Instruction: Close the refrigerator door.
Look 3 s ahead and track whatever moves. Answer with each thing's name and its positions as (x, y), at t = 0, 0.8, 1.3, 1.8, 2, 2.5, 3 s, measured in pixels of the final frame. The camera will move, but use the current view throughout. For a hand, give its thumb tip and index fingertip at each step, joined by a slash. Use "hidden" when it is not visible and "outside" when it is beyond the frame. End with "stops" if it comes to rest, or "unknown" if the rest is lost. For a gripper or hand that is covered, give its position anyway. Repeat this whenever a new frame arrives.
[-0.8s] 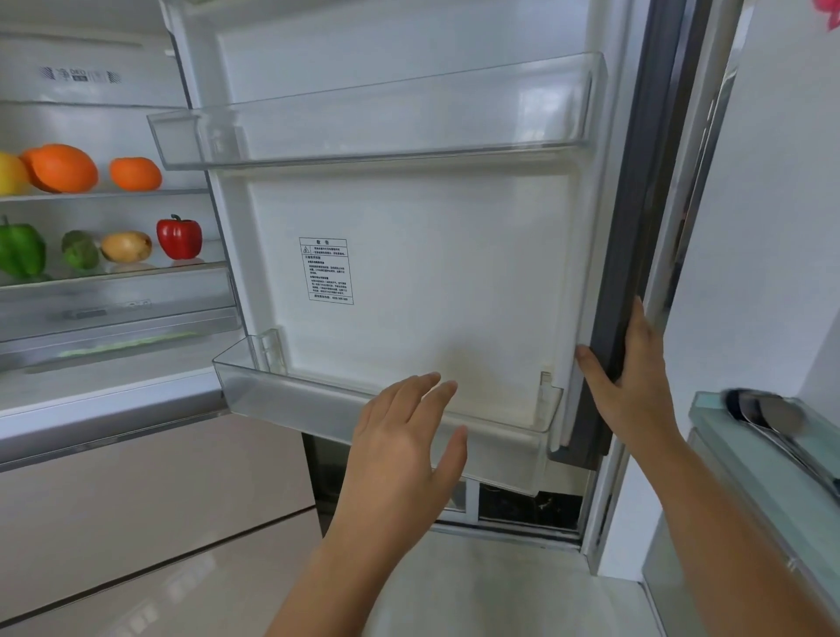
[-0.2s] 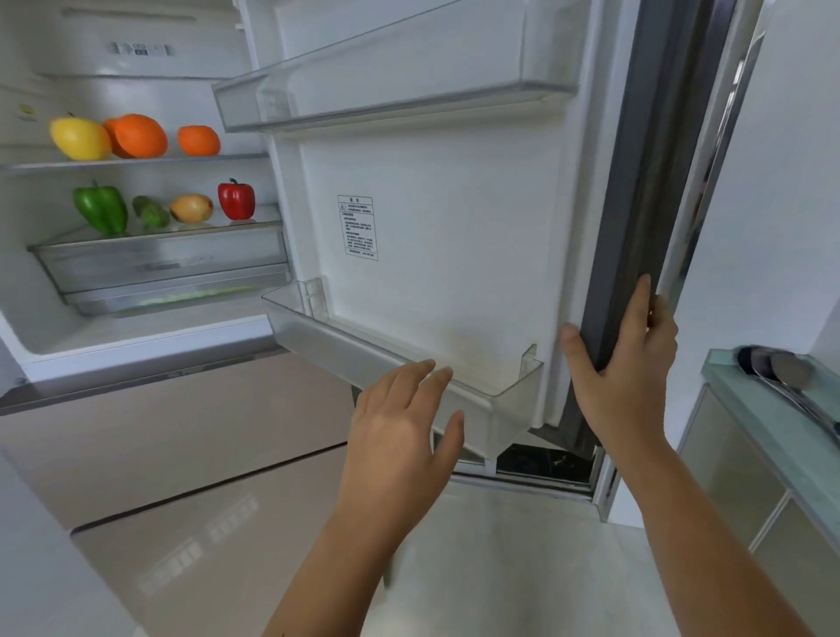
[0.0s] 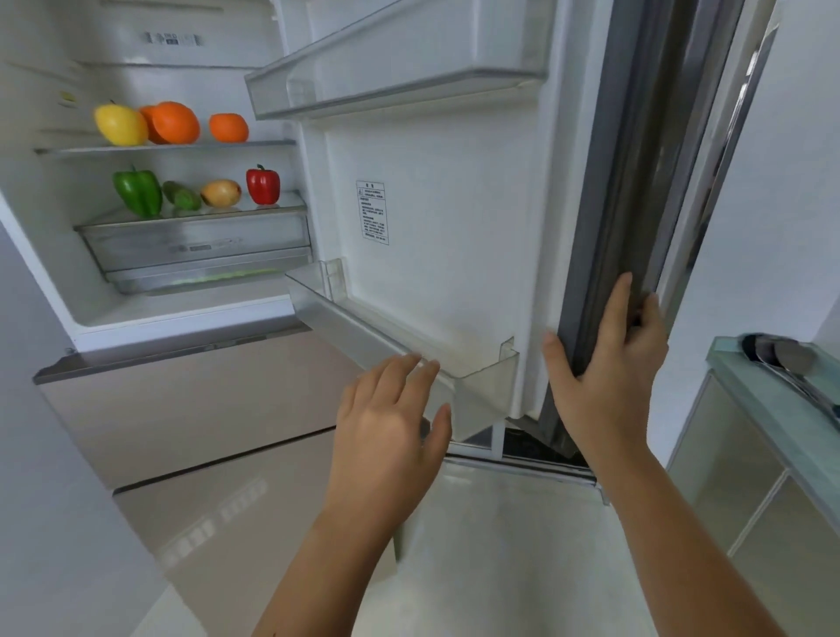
refrigerator door: (486, 210) (246, 261) (33, 265) (48, 215) (72, 204) (117, 186) (120, 191)
left hand: (441, 404)/(430, 369) (47, 636)/(60, 556) outside outside outside outside outside/(5, 324)
right hand: (548, 326)/(625, 274) (173, 553)/(229, 437) outside outside (3, 373)/(33, 335) (37, 320)/(56, 281) (56, 325)/(86, 304)

